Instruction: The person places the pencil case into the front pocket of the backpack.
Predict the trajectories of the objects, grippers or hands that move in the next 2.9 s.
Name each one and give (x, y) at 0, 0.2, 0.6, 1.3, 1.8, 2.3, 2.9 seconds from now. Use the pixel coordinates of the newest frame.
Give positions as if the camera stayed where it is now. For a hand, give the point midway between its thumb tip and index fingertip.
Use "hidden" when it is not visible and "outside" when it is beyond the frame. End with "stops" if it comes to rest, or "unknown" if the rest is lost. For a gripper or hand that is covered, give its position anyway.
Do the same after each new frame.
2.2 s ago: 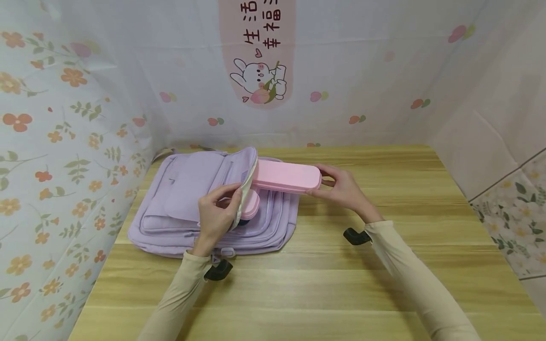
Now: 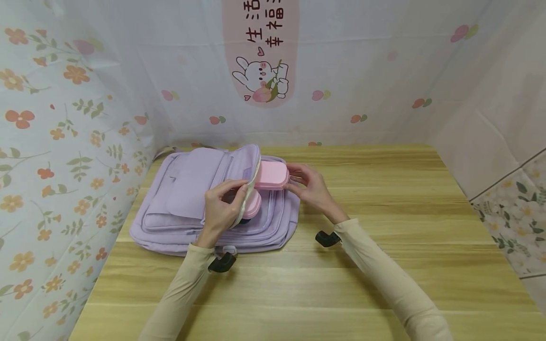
left hand: (250, 185) (250, 186) (249, 187) (252, 188) (255, 189) (267, 196) (270, 201)
right hand: (288, 177) (284, 178) (278, 176) (266, 176) (276, 179) (295, 180) (307, 183)

